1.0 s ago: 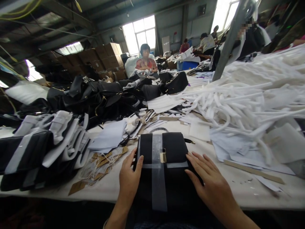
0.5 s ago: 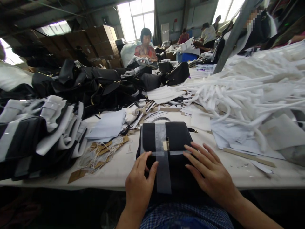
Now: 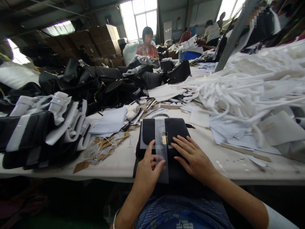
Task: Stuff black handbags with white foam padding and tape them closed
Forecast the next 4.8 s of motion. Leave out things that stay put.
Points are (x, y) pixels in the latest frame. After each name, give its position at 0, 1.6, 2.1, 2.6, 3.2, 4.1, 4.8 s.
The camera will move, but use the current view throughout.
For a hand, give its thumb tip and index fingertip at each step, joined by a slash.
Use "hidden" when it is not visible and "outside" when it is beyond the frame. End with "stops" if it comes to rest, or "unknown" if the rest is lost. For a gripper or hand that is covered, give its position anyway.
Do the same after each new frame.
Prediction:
black handbag with gold clasp: (164, 149) (169, 146) (168, 148) (168, 151) (166, 153) (166, 154) (164, 148)
left hand: (162, 161)/(153, 142) (164, 120)/(165, 120) unknown

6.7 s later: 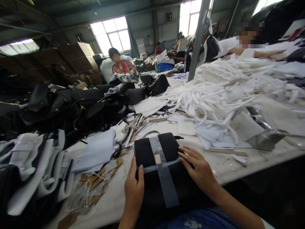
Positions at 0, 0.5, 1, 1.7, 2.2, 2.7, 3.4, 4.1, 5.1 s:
black handbag with gold clasp: (161, 172) (161, 171) (160, 170) (160, 166) (160, 162) stops
black leather tag with strap: hidden hidden hidden hidden (162, 110) (158, 107) (188, 143) (179, 145) (156, 126)
left hand: (140, 167)/(135, 156) (141, 166)/(139, 154) (138, 164)/(132, 154) (128, 145)/(127, 140) (160, 114)/(159, 114) (156, 107)/(156, 107) (177, 129)/(184, 129) (153, 131)/(152, 134) (153, 120)/(153, 121)
right hand: (182, 158)/(178, 153) (180, 165)/(173, 153) (183, 163)/(185, 146) (184, 163)/(180, 150) unknown

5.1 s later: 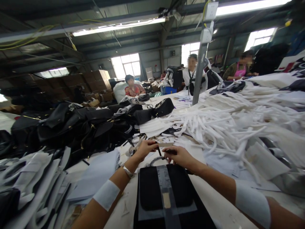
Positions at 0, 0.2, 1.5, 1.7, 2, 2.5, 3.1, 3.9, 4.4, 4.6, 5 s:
black leather tag with strap: (163, 152) (163, 144) (161, 148) (161, 148) (160, 148) (160, 150) (161, 149) (159, 150) stops
left hand: (159, 144)/(159, 146) (161, 145)/(161, 145) (158, 143)/(159, 145) (159, 143)/(158, 145) (160, 146)/(161, 147) (160, 149)/(160, 146) (162, 150)/(161, 143) (159, 147)/(154, 141) (158, 146)/(156, 142) (159, 150)/(158, 147) (160, 152)/(161, 150)
right hand: (164, 154)/(161, 152) (161, 148)/(160, 147) (163, 149)/(161, 151) (163, 150)/(161, 153) (162, 149)/(160, 152) (162, 150)/(160, 153) (163, 151)/(162, 153) (161, 147)/(161, 148) (160, 153)/(158, 150) stops

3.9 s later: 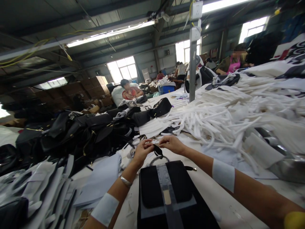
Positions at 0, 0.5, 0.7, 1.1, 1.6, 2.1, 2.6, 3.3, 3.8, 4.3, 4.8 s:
black leather tag with strap: (157, 149) (156, 148) (156, 149) (155, 150) (154, 151) (155, 151) (156, 152) (155, 152) (152, 149) (152, 147) (150, 141)
left hand: (157, 147)/(152, 142) (155, 146)/(154, 142) (157, 150)/(156, 147) (158, 151)/(159, 150) (159, 153)/(158, 151) (158, 153)/(158, 150) (157, 155)/(158, 150) (159, 154)/(158, 151) (156, 149)/(156, 150) (154, 147)/(155, 147) (151, 141)/(150, 142)
right hand: (159, 147)/(158, 147) (158, 152)/(157, 150) (158, 152)/(157, 151) (159, 154)/(159, 153) (160, 156)/(158, 148) (160, 155)/(158, 151) (160, 154)/(157, 151) (160, 154)/(158, 148) (160, 156)/(156, 148) (160, 159)/(156, 152) (162, 155)/(161, 156)

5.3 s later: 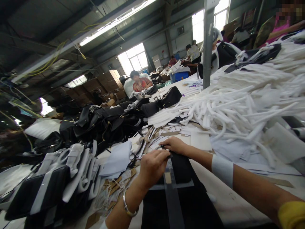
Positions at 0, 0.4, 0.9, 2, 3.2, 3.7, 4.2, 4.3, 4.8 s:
black leather tag with strap: (166, 155) (166, 167) (162, 163) (166, 163) (160, 166) (161, 165) (162, 160) stops
white tissue paper sheet: hidden hidden (234, 156) (232, 154) (180, 178) (182, 183) (184, 181) stops
left hand: (166, 157)/(172, 155) (163, 173)/(169, 167) (156, 161)/(159, 163) (170, 164)/(170, 164) (170, 166)/(167, 159) (174, 169)/(169, 161) (171, 165)/(168, 159) (171, 165)/(168, 159) (174, 166)/(167, 159)
right hand: (164, 148)/(159, 146) (169, 149)/(166, 143) (166, 162)/(163, 161) (237, 151)/(234, 151) (186, 152)/(187, 154) (181, 165)/(182, 166) (193, 161)/(193, 164) (200, 156)/(200, 158) (191, 163)/(192, 158)

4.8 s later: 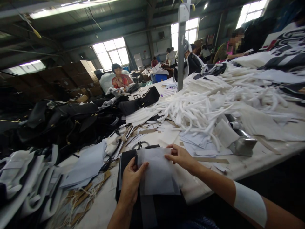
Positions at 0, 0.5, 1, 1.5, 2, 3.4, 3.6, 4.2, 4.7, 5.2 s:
black leather tag with strap: (137, 159) hidden hidden hidden hidden (123, 148) (131, 154) (140, 165) (144, 164) (146, 158)
white tissue paper sheet: (157, 172) (153, 174) (153, 178) (141, 175) (137, 176) (137, 187) (137, 175) (138, 173) (140, 175) (138, 168)
white tissue paper sheet: (164, 173) (193, 138) (197, 147) (197, 147) (197, 147) (197, 147) (197, 147) hidden hidden hidden
left hand: (147, 161)/(143, 155) (144, 159)/(141, 156) (143, 158)/(143, 153) (136, 156)/(137, 153) (132, 153)/(136, 152) (125, 143)/(125, 150) (131, 149)/(133, 155) (139, 164)/(139, 174) (138, 153)/(143, 142) (139, 153)/(141, 150)
right hand: (163, 156)/(165, 152) (194, 124)/(195, 120) (145, 141)/(146, 151) (154, 151)/(159, 161) (148, 159)/(143, 182) (143, 171)/(139, 174) (140, 158)/(137, 160) (137, 158)/(139, 158) (139, 159)/(141, 158) (146, 164)/(147, 155)

